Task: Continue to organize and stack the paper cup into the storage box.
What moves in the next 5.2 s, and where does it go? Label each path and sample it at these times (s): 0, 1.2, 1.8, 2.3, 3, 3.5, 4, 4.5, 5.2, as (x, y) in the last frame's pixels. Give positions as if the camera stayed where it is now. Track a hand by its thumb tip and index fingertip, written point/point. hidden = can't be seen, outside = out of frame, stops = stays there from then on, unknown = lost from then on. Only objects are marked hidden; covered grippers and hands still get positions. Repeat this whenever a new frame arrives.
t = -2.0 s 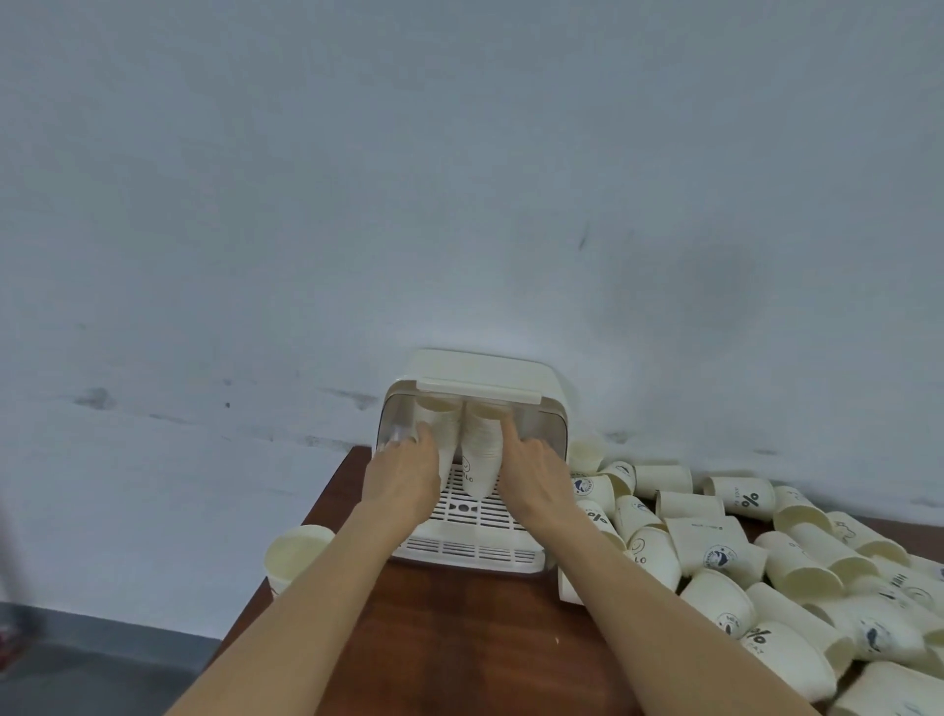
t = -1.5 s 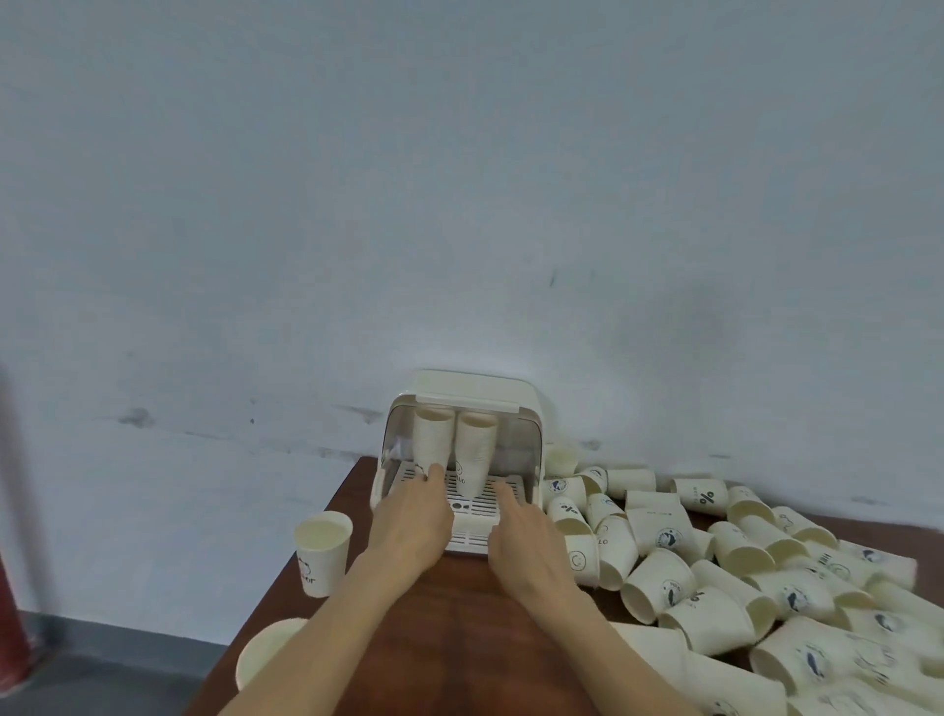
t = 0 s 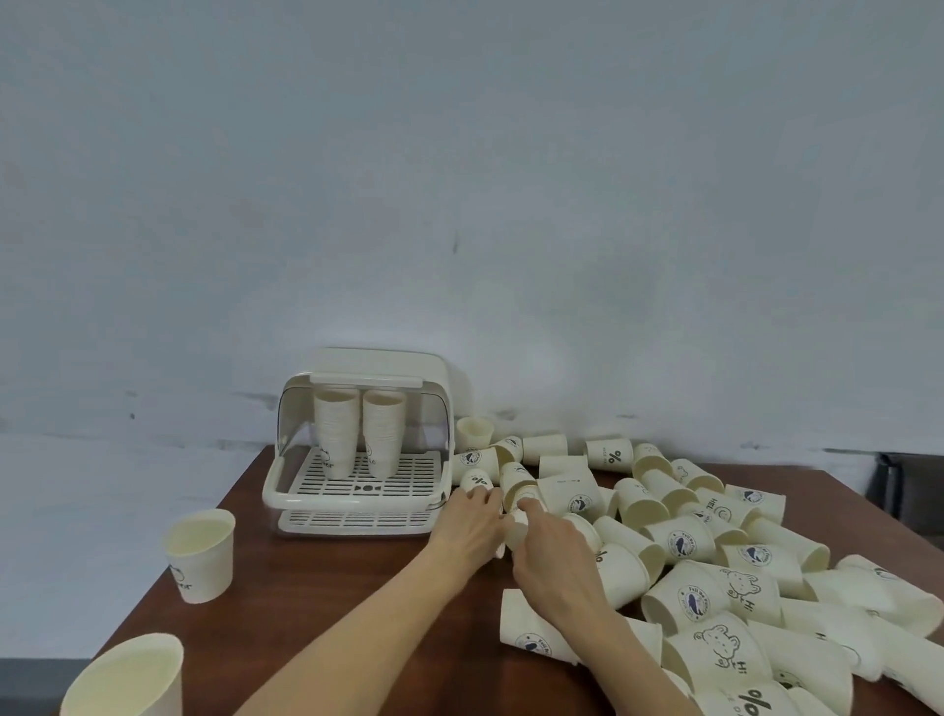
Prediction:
paper cup with HELLO smiley: (509, 531) (463, 554) (605, 515) (689, 481) (689, 475) (694, 475) (664, 475) (587, 495) (473, 510)
paper cup with blue whale logo: (755, 503) (755, 503) (755, 503) (755, 503) (747, 498) (762, 475) (737, 465) (659, 489) (545, 505)
left hand: (490, 516)/(497, 503) (455, 559)/(452, 562) (600, 509)/(592, 519) (686, 477)/(672, 483) (689, 465)/(674, 473) (692, 465)/(678, 473) (663, 462)/(647, 469) (582, 482)/(567, 487) (462, 500)/(454, 515)
right hand: (530, 536)/(518, 507) (546, 560)/(532, 527) (704, 545)/(688, 517) (790, 517)/(787, 516) (784, 504)/(782, 508) (795, 479)/(783, 482) (772, 461)/(761, 466) (697, 479)/(690, 484) (580, 497)/(575, 493)

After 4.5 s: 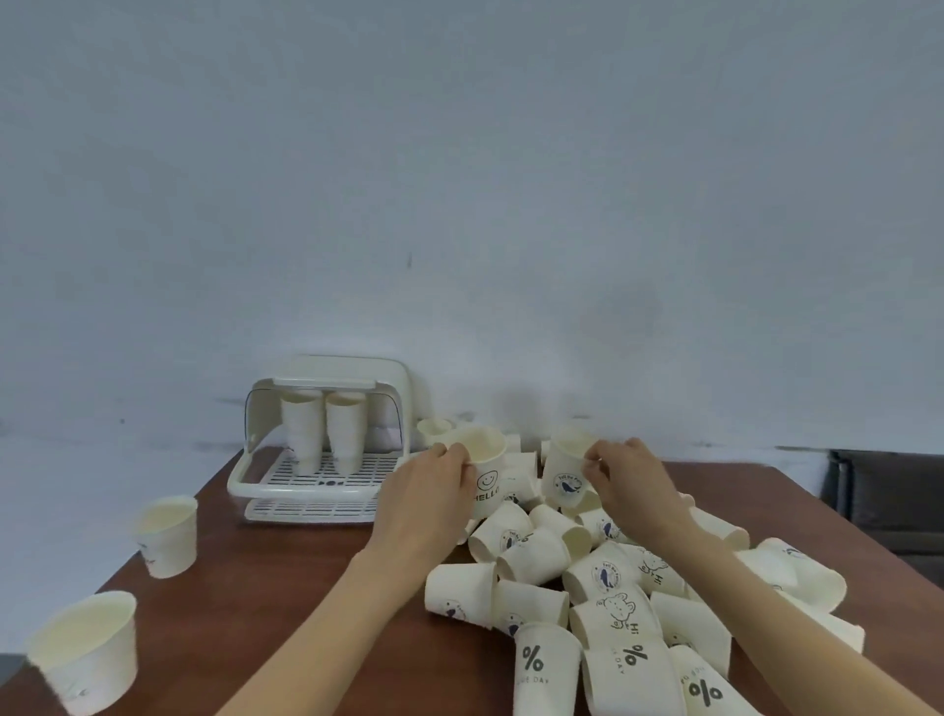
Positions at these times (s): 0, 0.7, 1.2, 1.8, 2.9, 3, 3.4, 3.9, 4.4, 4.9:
paper cup with HELLO smiley: (482, 469) (387, 484) (304, 467) (281, 446) (292, 470) (291, 469) (292, 469) (284, 477) stops
paper cup with blue whale logo: (568, 471) (458, 484) (384, 468) (338, 446) (328, 477) stops
paper cup with blue whale logo: (460, 592) (460, 592) (460, 592) (460, 592) (460, 592) (460, 592) (460, 592) (460, 592) (460, 592) (491, 599)
left hand: (471, 456)/(464, 463) (369, 472)/(366, 487) (286, 463)/(284, 485) (264, 449)/(266, 452) (263, 469)/(271, 467) (259, 471)/(272, 460) (261, 481)/(268, 453) (284, 511)/(289, 486) (415, 548)/(421, 530) (463, 601)/(501, 557)
right hand: (591, 458)/(589, 464) (480, 472)/(479, 471) (398, 461)/(399, 462) (348, 443)/(349, 447) (349, 480)/(339, 478) (348, 479)/(338, 477) (350, 487)/(339, 472) (379, 496)/(367, 471) (496, 493)/(482, 467) (583, 525)/(563, 500)

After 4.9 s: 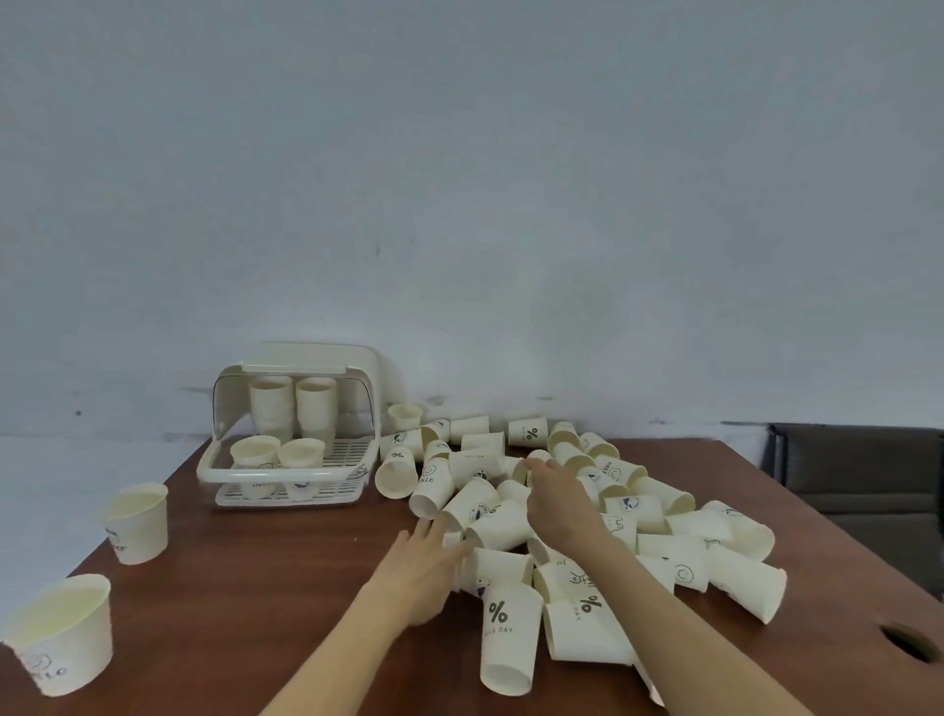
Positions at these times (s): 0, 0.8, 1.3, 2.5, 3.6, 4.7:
paper cup with blue whale logo: (462, 565) (445, 502) (537, 482) (602, 487) (501, 485) (304, 503)
paper cup with blue whale logo: (743, 528) (743, 528) (743, 528) (724, 497) (575, 440) (364, 465)
left hand: (435, 567)/(471, 526) (444, 493)/(429, 489) (540, 474)/(521, 475) (611, 479)/(590, 480) (509, 473)/(489, 476) (283, 500)/(273, 509)
right hand: (545, 493)/(527, 472) (588, 500)/(571, 484) (677, 516)/(662, 502) (740, 504)/(742, 503) (607, 439)/(598, 438) (394, 461)/(389, 457)

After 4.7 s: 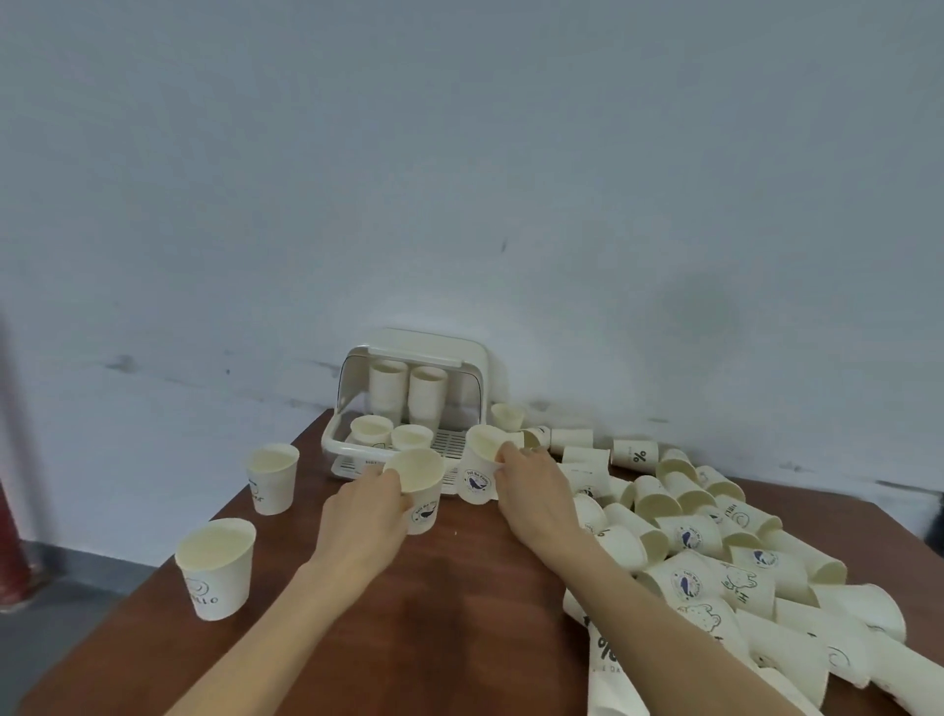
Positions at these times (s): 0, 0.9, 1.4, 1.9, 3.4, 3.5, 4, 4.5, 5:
paper cup with blue whale logo: (419, 490) (368, 487) (365, 462) (369, 407) (371, 433) stops
paper cup with blue whale logo: (481, 464) (422, 398) (412, 431) stops
left hand: (408, 485)/(397, 492) (356, 481)/(352, 491) (354, 453)/(349, 467) (353, 413)/(354, 417) (353, 445)/(358, 424) (355, 445)/(358, 420) (400, 463)/(399, 456) (479, 498)/(476, 503) (515, 463)/(499, 471)
right hand: (512, 465)/(506, 460) (439, 399)/(438, 401) (431, 432)/(426, 434) (426, 455)/(419, 445) (428, 460)/(423, 440) (427, 461)/(424, 438) (446, 476)/(437, 445) (536, 491)/(529, 472) (571, 486)/(554, 466)

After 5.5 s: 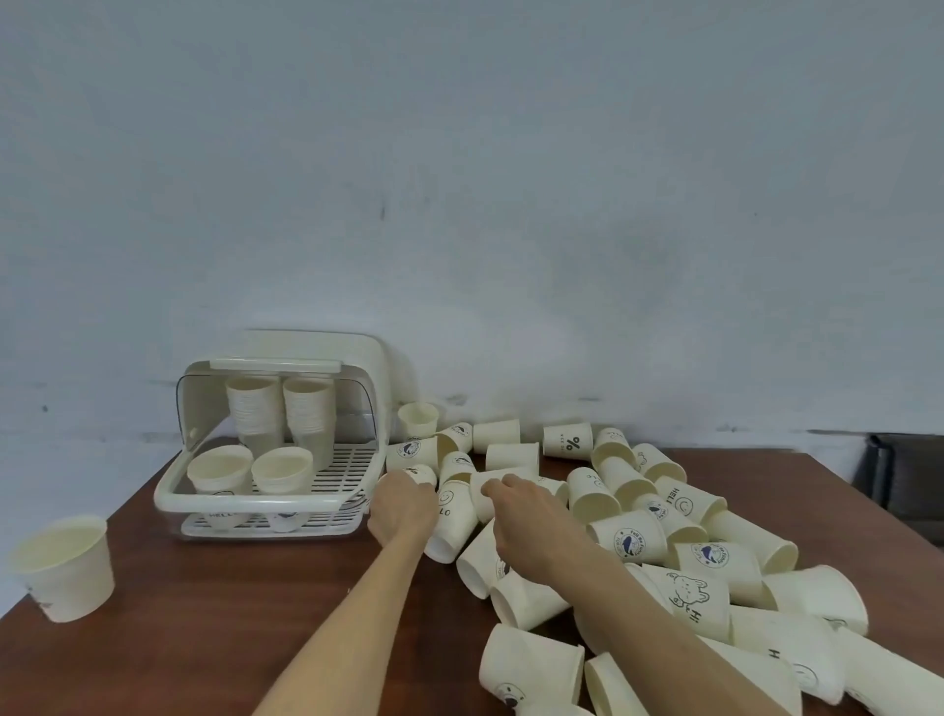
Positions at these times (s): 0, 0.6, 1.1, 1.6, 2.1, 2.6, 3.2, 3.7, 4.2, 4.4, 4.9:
paper cup with percent sign: (419, 478) (411, 440) (519, 473) (638, 500) (691, 523) (673, 522) (661, 524) (568, 513) (424, 530) (367, 538) (253, 555)
paper cup with Hi cartoon: (814, 598) (814, 598) (814, 598) (814, 597) (813, 596) (803, 589) (800, 544) (678, 500) (511, 506) (459, 510) (338, 498)
left hand: (420, 487)/(407, 490) (419, 452)/(417, 474) (513, 474)/(511, 488) (641, 507)/(635, 518) (695, 530)/(686, 545) (676, 523)/(670, 535) (660, 522)/(654, 537) (558, 509)/(557, 520) (410, 534)/(415, 544) (348, 538)/(355, 544) (232, 555)/(244, 551)
right hand: (508, 510)/(486, 489) (546, 524)/(528, 502) (651, 542)/(624, 516) (830, 597)/(814, 598) (874, 599)/(858, 600) (847, 586)/(841, 582) (844, 532)/(817, 522) (719, 478)/(703, 480) (541, 480)/(540, 487) (487, 488)/(488, 493) (363, 480)/(368, 486)

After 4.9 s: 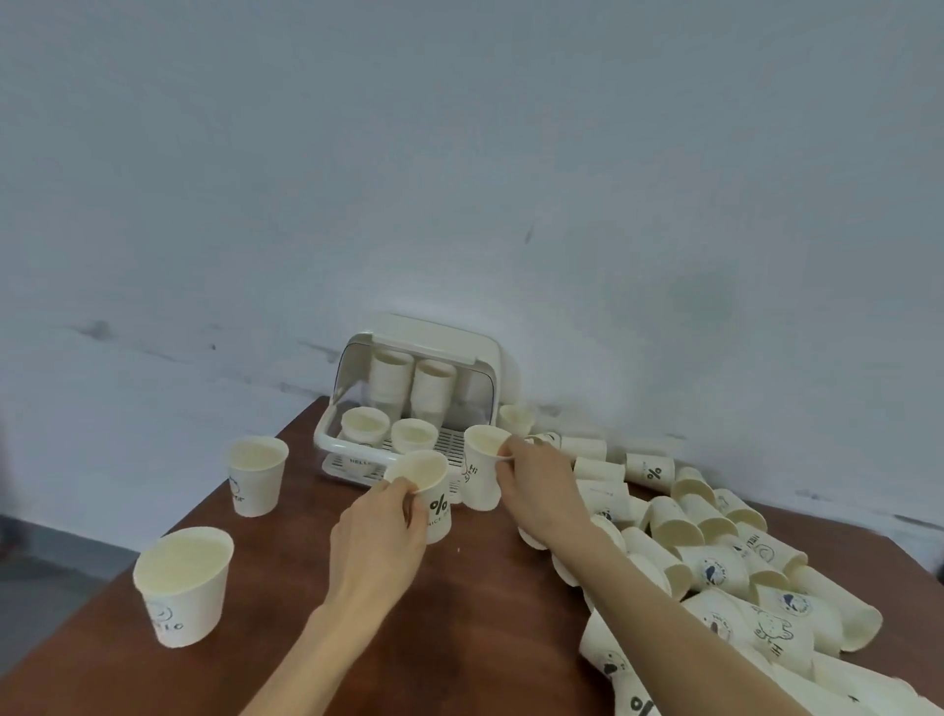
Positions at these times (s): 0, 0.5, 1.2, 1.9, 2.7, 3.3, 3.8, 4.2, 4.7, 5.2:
paper cup with percent sign: (425, 495) (388, 487) (371, 443) (365, 408) (367, 421) stops
paper cup with Hi cartoon: (484, 466) (422, 396) (414, 429) (408, 430) stops
paper cup with HELLO smiley: (545, 511) (545, 511) (545, 511) (545, 511) (545, 511) (545, 511) (547, 510) (549, 509) (551, 509) (528, 522)
left hand: (419, 489)/(421, 489) (381, 480)/(385, 477) (366, 438)/(363, 449) (345, 409)/(353, 399) (350, 433)/(357, 417) (387, 469)/(388, 459) (475, 507)/(471, 496) (542, 504)/(538, 489) (567, 516)/(555, 472) (549, 504)/(532, 477)
right hand: (509, 456)/(508, 463) (445, 400)/(442, 406) (425, 455)/(421, 441) (421, 457)/(422, 439) (419, 455)/(425, 435) (455, 486)/(456, 440) (552, 504)/(543, 470) (593, 500)/(583, 468) (621, 498)/(616, 466) (622, 499)/(612, 468)

